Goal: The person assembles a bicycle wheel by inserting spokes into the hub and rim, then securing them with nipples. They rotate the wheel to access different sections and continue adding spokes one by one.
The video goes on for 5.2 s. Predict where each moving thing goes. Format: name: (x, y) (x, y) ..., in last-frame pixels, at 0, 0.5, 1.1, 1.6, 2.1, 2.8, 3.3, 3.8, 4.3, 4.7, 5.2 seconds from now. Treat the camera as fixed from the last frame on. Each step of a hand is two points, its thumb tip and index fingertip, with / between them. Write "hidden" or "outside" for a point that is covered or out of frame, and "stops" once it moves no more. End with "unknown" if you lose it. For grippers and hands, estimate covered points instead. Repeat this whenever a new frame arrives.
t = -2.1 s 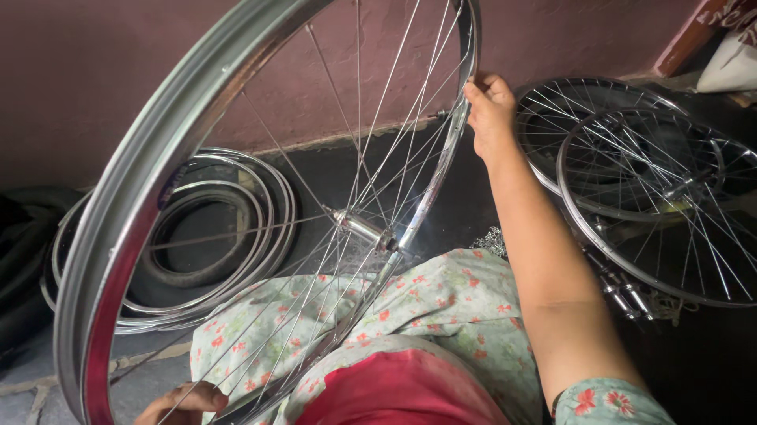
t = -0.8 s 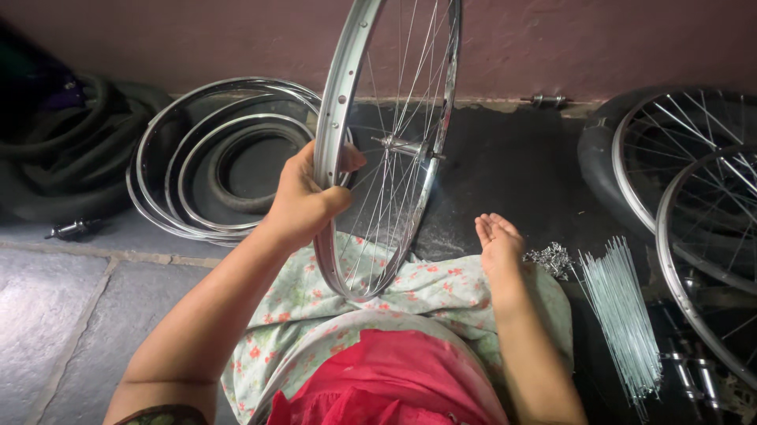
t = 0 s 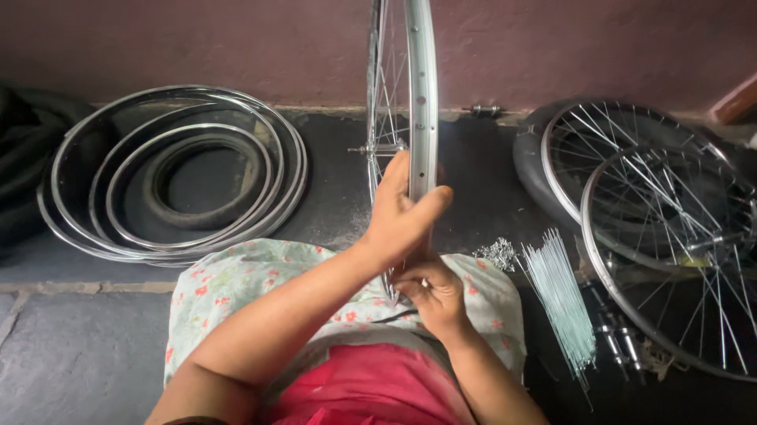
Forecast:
left hand: (436, 194)/(436, 172) (439, 206)/(446, 202) (421, 203)/(426, 198) (428, 188)/(435, 185) (433, 188)/(439, 186) stops
right hand: (397, 286)/(402, 279) (402, 301)/(403, 291) (428, 288)/(424, 288) (461, 201)/(460, 190) (444, 194)/(439, 182) (439, 197)/(439, 183) (473, 198)/(476, 190) (445, 189)/(445, 176) (443, 190)/(437, 179) (445, 188)/(440, 182) (445, 190)/(441, 191)

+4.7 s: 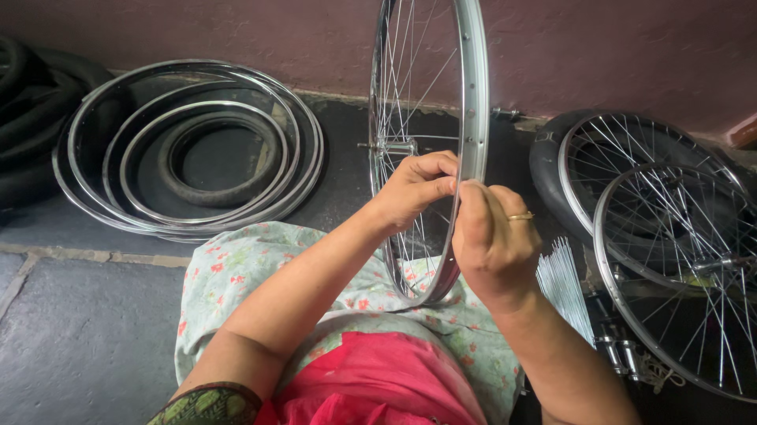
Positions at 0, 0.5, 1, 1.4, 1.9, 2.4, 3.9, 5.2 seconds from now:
partly laced silver bicycle wheel: (425, 139) (422, 140) (424, 140) (425, 138) (425, 137) (416, 138) (407, 138) (378, 127)
left hand: (458, 185)/(463, 186) (454, 187)/(457, 187) (459, 186)/(463, 188) (460, 183)/(468, 183) (462, 184)/(469, 182) (450, 186)/(462, 189) (435, 187)/(453, 192) (311, 161)/(320, 131)
right hand: (468, 187)/(466, 181) (468, 190)/(467, 190) (472, 186)/(470, 189) (473, 185)/(480, 187) (463, 202)/(461, 192) (445, 244)/(450, 226) (407, 282)/(428, 265) (439, 260)/(446, 230)

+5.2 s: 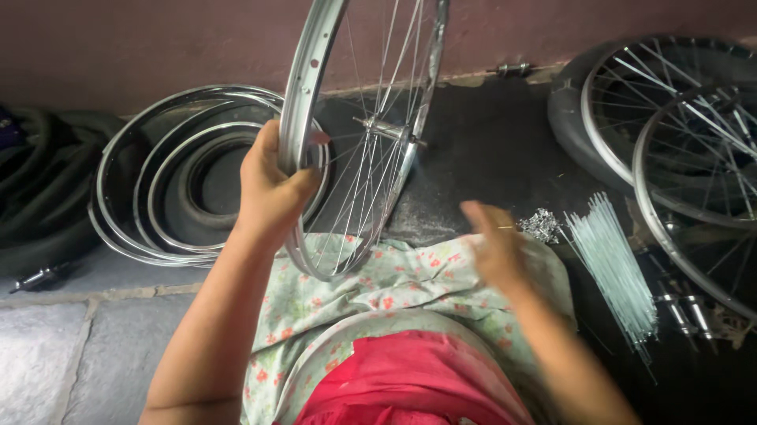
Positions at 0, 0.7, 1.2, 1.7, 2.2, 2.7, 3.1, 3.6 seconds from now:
partly laced silver bicycle wheel: (373, 120) (364, 119) (353, 121) (323, 114) (315, 120) (307, 125) stops
thin steel spoke: hidden hidden hidden (537, 151) (464, 172) (445, 175) (447, 176) (445, 182)
left hand: (313, 169)/(316, 137) (310, 238)/(266, 205) (258, 185)/(238, 147) (214, 171)/(190, 122) (185, 194)/(160, 145) (168, 204)/(139, 164) (172, 205)/(148, 164) (173, 209)/(148, 167)
right hand: (467, 239)/(469, 208) (616, 293)/(620, 302) (639, 311)/(641, 314) (552, 183)/(550, 162) (543, 173)/(505, 187) (518, 184)/(485, 189) (520, 187)/(486, 195) (513, 186)/(480, 197)

